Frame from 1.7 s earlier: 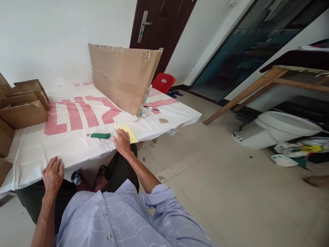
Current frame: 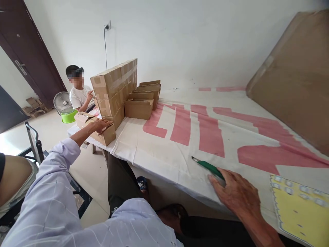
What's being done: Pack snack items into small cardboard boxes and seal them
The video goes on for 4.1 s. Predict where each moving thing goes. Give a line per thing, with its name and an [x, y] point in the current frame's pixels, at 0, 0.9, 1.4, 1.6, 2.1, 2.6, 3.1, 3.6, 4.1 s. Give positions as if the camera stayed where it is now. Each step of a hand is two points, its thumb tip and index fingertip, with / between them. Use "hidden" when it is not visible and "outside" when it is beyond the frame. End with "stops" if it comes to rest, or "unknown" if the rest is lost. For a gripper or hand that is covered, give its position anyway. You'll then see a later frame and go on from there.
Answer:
small brown cardboard box: [104, 133] [150, 145] [149, 143] [156, 147] [158, 149] [160, 148] [165, 148] [167, 145] [172, 144]
green utility knife: [211, 169] [211, 169] [209, 163] [205, 160] [210, 162] [216, 163] [221, 165] stops
left hand: [102, 136]/[113, 123] [145, 142]/[143, 120] [137, 139]/[134, 130] [143, 144]/[139, 133] [147, 147]/[144, 135] [147, 141]/[144, 135] [145, 138]/[143, 134] [145, 135]/[142, 131] [145, 135]/[141, 131]
right hand: [211, 175]/[210, 171] [212, 174]/[213, 167] [212, 172]/[213, 164] [208, 155]/[205, 150] [184, 139]/[182, 142] [190, 138]/[185, 142] [200, 132]/[197, 138] outside outside

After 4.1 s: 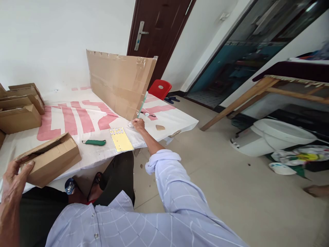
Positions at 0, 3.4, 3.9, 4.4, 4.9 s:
small brown cardboard box: [51, 159] [59, 163] [59, 165] [58, 167] [57, 167]
left hand: [32, 161]/[29, 157] [42, 184]/[30, 160] [44, 183]/[33, 160] stops
right hand: [133, 123]/[131, 124] [129, 132]/[130, 133] [93, 131]/[89, 133] [41, 167]/[36, 169] [41, 164]/[30, 161]

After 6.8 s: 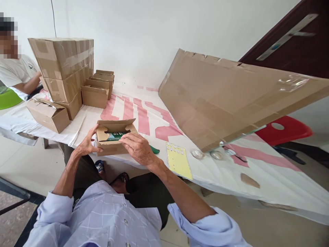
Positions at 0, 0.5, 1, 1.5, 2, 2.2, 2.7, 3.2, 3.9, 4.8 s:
scrap of clear tape with white label: hidden hidden hidden hidden [106, 137] [106, 137] [106, 137] hidden hidden [128, 127]
left hand: [103, 150]/[99, 124] [112, 153]/[106, 123] [114, 152]/[108, 125] [113, 154]/[106, 126] [112, 150]/[105, 125] [115, 152]/[108, 126] [118, 152]/[109, 126] [121, 152]/[113, 126] [121, 152]/[113, 126] [105, 149]/[99, 126]
right hand: [123, 142]/[118, 143] [136, 140]/[132, 142] [138, 140]/[135, 142] [137, 140]/[135, 142] [136, 129]/[132, 126] [126, 128]/[122, 130] [120, 129]/[113, 131] [116, 134]/[112, 135] [116, 133]/[113, 132] [130, 125]/[133, 127]

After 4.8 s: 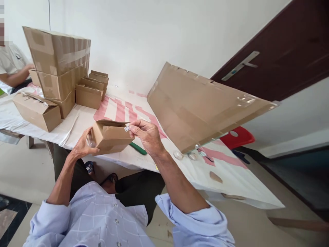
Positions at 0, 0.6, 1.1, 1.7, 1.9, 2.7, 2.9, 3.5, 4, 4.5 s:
small brown cardboard box: [112, 137] [107, 132] stops
scrap of clear tape with white label: [127, 128] [180, 148] [195, 150] hidden hidden hidden hidden hidden hidden hidden
left hand: [100, 149]/[94, 126] [100, 144]/[95, 127] [102, 142]/[96, 127] [104, 145]/[95, 126] stops
right hand: [128, 126]/[130, 129] [175, 147]/[174, 148] [191, 150]/[191, 152] [179, 149]/[178, 150] [172, 149]/[172, 150] [161, 148]/[160, 149] [160, 148]/[159, 148] [158, 146]/[155, 147] [158, 146]/[155, 147] [157, 147]/[154, 149]

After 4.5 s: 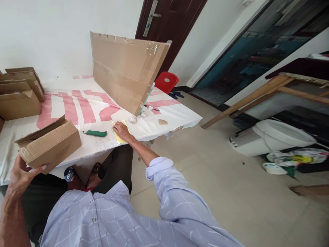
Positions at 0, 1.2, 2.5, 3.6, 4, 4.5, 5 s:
small brown cardboard box: [51, 144] [51, 145] hidden [55, 151] [56, 150] [59, 151] [59, 151]
right hand: [114, 128]/[113, 132] [115, 129]/[113, 131] [113, 126]/[111, 127] [79, 148]/[76, 148] [75, 152]/[75, 155] [66, 143]/[68, 147] [74, 138]/[73, 142]

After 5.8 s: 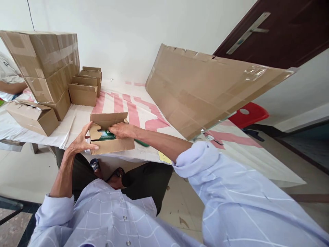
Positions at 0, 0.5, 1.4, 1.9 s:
green snack canister: [107, 134] [109, 128] [111, 128] [123, 113]
left hand: [99, 148]/[94, 121] [97, 143]/[92, 121] [98, 142]/[95, 119] [101, 136]/[99, 112]
right hand: [116, 137]/[111, 136] [116, 132]/[111, 123] [120, 132]/[114, 125] [133, 118]/[125, 101]

